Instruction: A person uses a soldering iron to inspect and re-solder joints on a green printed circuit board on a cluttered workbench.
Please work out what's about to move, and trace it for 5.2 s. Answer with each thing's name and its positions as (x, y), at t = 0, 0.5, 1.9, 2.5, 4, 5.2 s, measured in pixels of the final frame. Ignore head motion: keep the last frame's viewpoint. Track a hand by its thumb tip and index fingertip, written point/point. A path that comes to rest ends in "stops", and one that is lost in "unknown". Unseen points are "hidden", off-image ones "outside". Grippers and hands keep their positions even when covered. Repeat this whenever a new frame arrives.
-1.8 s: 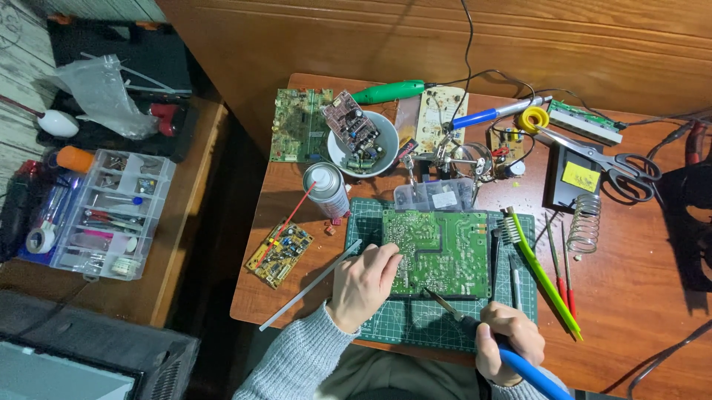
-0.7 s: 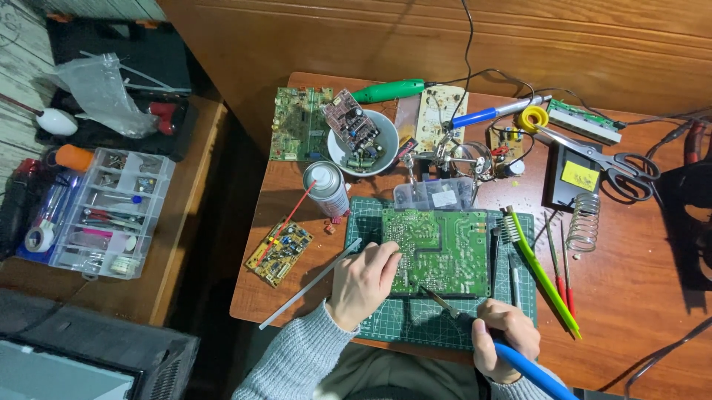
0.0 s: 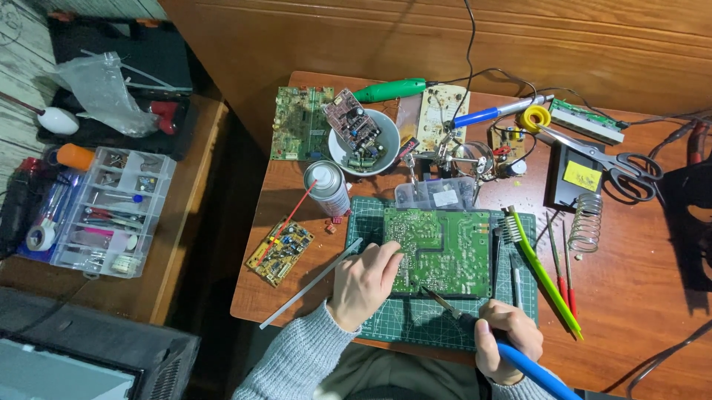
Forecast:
right hand: (479, 319)/(485, 333) (483, 321)/(491, 336) (483, 320)/(489, 334) (483, 320)/(490, 337) (481, 328)/(486, 340) (495, 324)/(498, 338)

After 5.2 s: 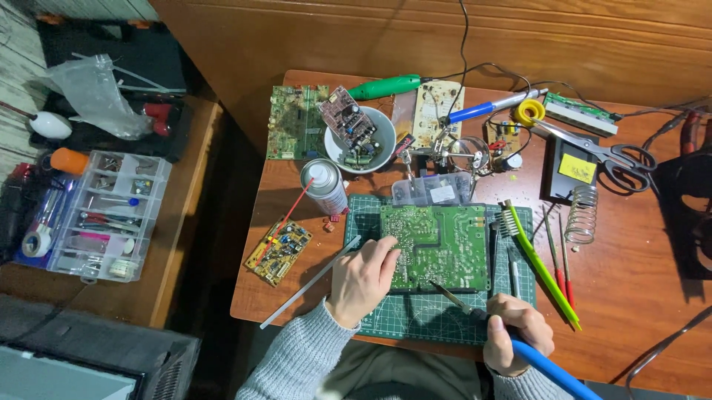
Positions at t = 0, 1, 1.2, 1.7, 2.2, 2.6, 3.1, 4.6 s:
blue-handled soldering iron: (512, 341) (530, 306) (503, 279) (492, 279) (521, 301) (525, 310) (515, 305) (497, 318)
large green circuit board: (434, 249) (417, 229) (402, 231) (409, 232) (430, 237) (441, 241) (439, 240) (439, 245)
left hand: (396, 251)/(393, 245) (382, 238)/(379, 234) (371, 240)/(361, 229) (409, 267)/(384, 221) (423, 291)/(421, 213) (427, 297)/(425, 216) (426, 291)/(423, 214) (424, 299)/(426, 230)
right hand: (494, 316)/(498, 330) (512, 283)/(518, 283) (482, 274)/(494, 256) (480, 274)/(478, 256) (539, 300)/(498, 276) (541, 307)/(515, 298) (491, 280)/(499, 293) (481, 297)/(494, 322)

